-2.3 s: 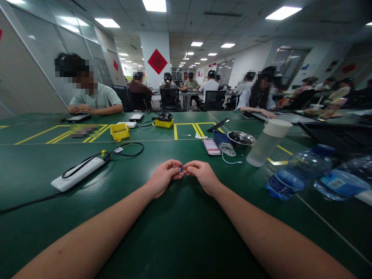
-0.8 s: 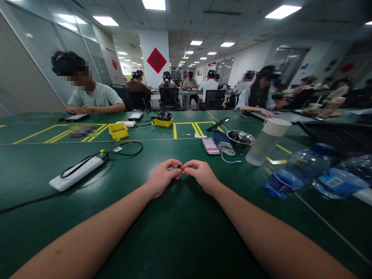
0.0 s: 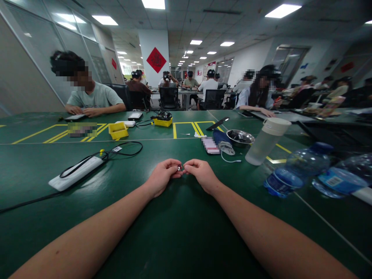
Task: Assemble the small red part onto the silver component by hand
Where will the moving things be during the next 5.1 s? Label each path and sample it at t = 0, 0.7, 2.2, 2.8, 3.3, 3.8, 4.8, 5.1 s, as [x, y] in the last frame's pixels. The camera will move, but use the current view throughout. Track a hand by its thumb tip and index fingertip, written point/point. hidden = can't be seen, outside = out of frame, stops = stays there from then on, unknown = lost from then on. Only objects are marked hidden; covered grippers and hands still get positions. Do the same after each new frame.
right hand: [185, 168]/[184, 167] [184, 171]/[183, 168] [184, 172]/[182, 166] [185, 169]/[184, 165] [185, 168]/[186, 165] [184, 169]/[185, 165] [185, 169]/[182, 163] [187, 167]/[186, 158]

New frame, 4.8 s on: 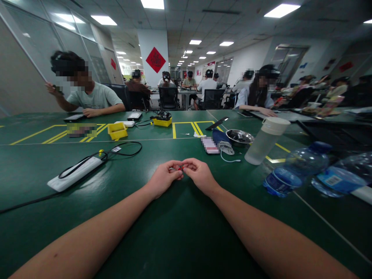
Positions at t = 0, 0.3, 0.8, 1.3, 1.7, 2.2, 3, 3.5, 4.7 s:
left hand: [184, 173]/[185, 165] [183, 171]/[181, 168] [180, 166]/[178, 167] [180, 169]/[179, 167] [181, 170]/[178, 168] [182, 170]/[180, 169] [179, 168]/[178, 164] [179, 168]/[180, 165] [181, 176]/[181, 176]

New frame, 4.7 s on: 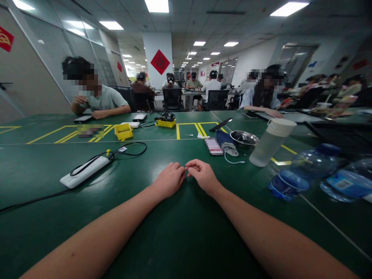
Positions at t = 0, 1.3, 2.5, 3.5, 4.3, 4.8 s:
left hand: [185, 177]/[185, 176] [127, 163]/[135, 165] [183, 177]/[185, 176] [182, 170]/[183, 166] stops
right hand: [189, 170]/[187, 166] [186, 175]/[183, 175] [189, 174]/[186, 173] [187, 171]/[185, 169] stops

